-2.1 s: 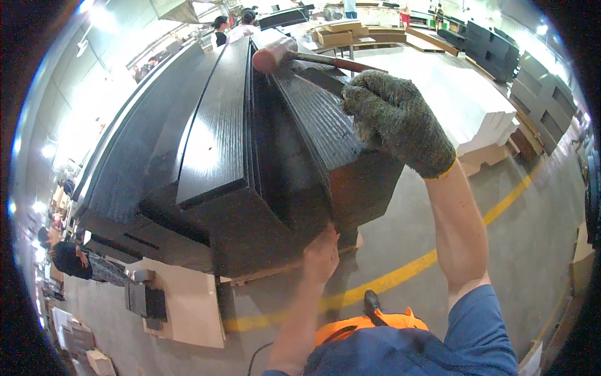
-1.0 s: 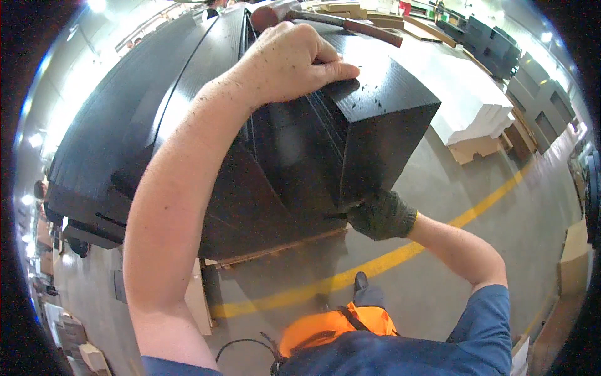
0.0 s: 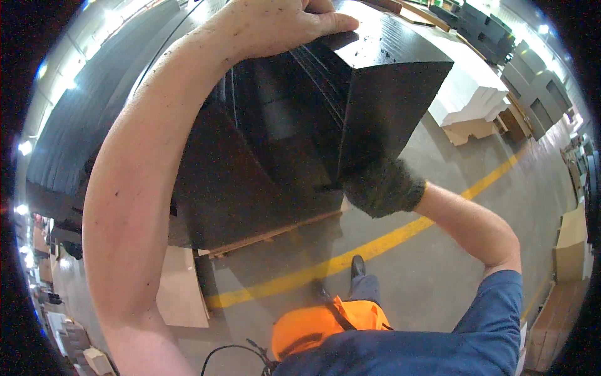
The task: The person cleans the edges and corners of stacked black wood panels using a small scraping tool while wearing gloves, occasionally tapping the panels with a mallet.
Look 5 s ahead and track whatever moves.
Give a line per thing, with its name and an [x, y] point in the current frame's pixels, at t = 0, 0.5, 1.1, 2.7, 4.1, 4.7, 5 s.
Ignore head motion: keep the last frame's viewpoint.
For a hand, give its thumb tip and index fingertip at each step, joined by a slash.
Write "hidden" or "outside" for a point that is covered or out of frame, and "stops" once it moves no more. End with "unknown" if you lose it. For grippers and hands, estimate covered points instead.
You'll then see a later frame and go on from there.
flat metal scraper blade: [329, 187] [334, 197] [350, 151] hidden outside outside outside
left hand: [348, 28]/[326, 39] [354, 21]/[330, 29] [346, 28]/[326, 37] [337, 31]/[323, 26] [354, 89]/[336, 71] [346, 145]/[325, 123] [341, 172]/[328, 153]
right hand: [352, 180]/[344, 167] [358, 197]/[352, 195] [372, 171]/[368, 161] [415, 29]/[419, 16] [379, 7]/outside [380, 9]/outside outside

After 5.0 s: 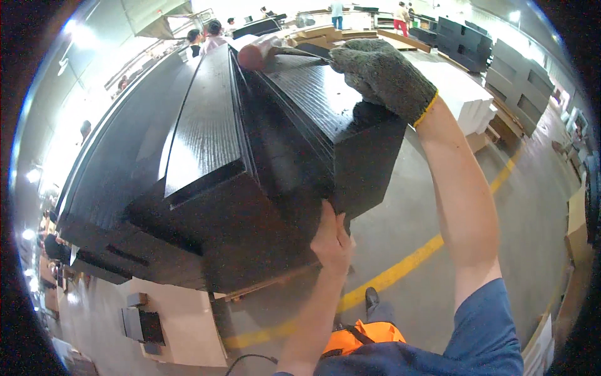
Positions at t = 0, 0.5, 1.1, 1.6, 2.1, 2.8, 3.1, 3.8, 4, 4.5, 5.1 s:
flat metal scraper blade: [317, 53] [316, 50] [316, 51] [336, 157] [346, 231] [347, 219] [343, 155] [340, 188] [339, 197] [338, 214] [342, 151]
left hand: [340, 217]/[326, 203] [337, 222]/[327, 208] [338, 227]/[327, 210] [326, 196]/[325, 178] [356, 81]/[332, 88] [353, 81]/[342, 80] [349, 80]/[329, 82] [349, 76]/[337, 77] [349, 73]/[334, 76] [349, 71]/[334, 75] [355, 68]/[343, 69]
right hand: [344, 71]/[335, 63] [346, 70]/[333, 60] [347, 72]/[334, 61] [386, 32]/[372, 41] [365, 230]/[363, 229] [369, 216]/[366, 208] [364, 200]/[348, 189] [355, 159]/[340, 142] [363, 191]/[353, 177] [362, 215]/[353, 205] [357, 169]/[345, 145]

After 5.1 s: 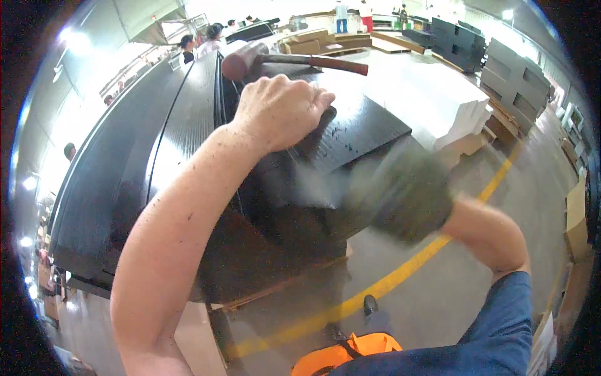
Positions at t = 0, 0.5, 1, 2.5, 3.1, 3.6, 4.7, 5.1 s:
flat metal scraper blade: [317, 188] [343, 205] [372, 225] hidden hidden [361, 206] [365, 64] [361, 60]
left hand: [329, 96]/[318, 95] [356, 92]/[343, 93] [374, 87]/[360, 87] [373, 90]/[352, 95] [361, 97]/[344, 105] [364, 94]/[349, 92] [366, 164]/[335, 139] [357, 203]/[329, 183]
right hand: [334, 207]/[320, 182] [370, 193]/[357, 180] [390, 199]/[372, 185] [403, 218]/[401, 214] [411, 150]/[413, 137] [385, 187]/[373, 158] [383, 92]/[379, 91] [378, 67]/[381, 87]

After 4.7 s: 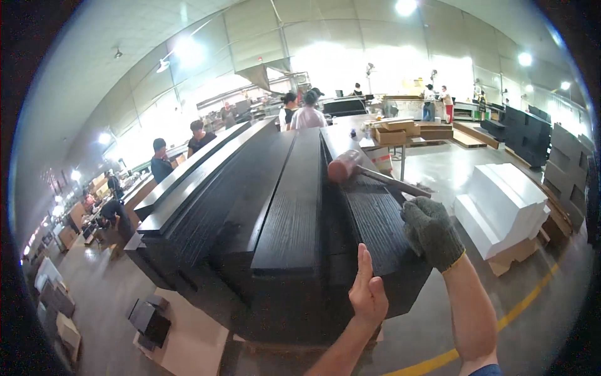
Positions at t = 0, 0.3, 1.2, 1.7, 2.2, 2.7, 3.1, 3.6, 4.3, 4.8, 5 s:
left hand: [376, 273]/[362, 250] [368, 296]/[355, 277] [380, 294]/[350, 274] [376, 281]/[359, 256] [372, 278]/[362, 257] [374, 278]/[358, 254] [366, 300]/[350, 282] [362, 316]/[357, 310] [361, 321]/[358, 314] stops
right hand: [406, 221]/[404, 219] [404, 203]/[403, 218] [400, 209]/[397, 218] [403, 207]/[400, 218] [402, 216]/[404, 219] [403, 206]/[400, 218] [400, 206]/[396, 215] [400, 205]/[401, 213] [405, 204]/[400, 213] stops

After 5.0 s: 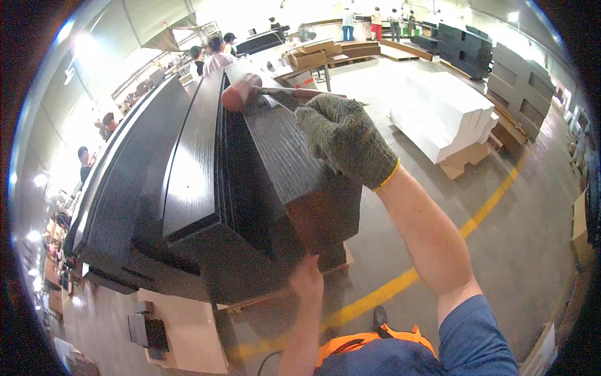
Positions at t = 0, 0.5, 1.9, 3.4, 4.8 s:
flat metal scraper blade: [285, 101] [285, 103] [316, 248] [303, 250] [350, 151]
left hand: [312, 259]/[307, 254] [313, 257]/[307, 252] [313, 142]/[297, 138] [311, 142]/[298, 139] [309, 143]/[292, 141]
right hand: [299, 112]/[302, 127] [300, 114]/[302, 128] [337, 263]/[319, 257] [335, 258]/[317, 251] [345, 201]/[337, 179]

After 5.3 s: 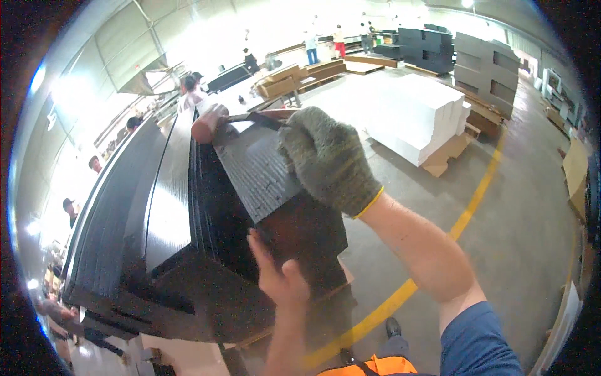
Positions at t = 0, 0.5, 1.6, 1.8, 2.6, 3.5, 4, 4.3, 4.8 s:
flat metal scraper blade: [266, 121] [263, 129] [264, 140] [267, 148] [268, 155] [271, 137] [259, 130] [254, 133] [260, 132]
left hand: [286, 265]/[247, 239] [292, 267]/[276, 254] [259, 240]/[237, 221] [259, 232]/[243, 217] [260, 245]/[234, 232] [275, 253]/[251, 243] [284, 285]/[287, 289] [286, 289]/[281, 288] [272, 276]/[261, 273]
right hand: [290, 131]/[297, 131] [288, 138]/[292, 138] [288, 149]/[293, 149] [288, 162]/[293, 153] [292, 170]/[292, 162] [291, 146]/[293, 151] [281, 139]/[282, 155] [281, 137]/[278, 151] [286, 137]/[284, 150]

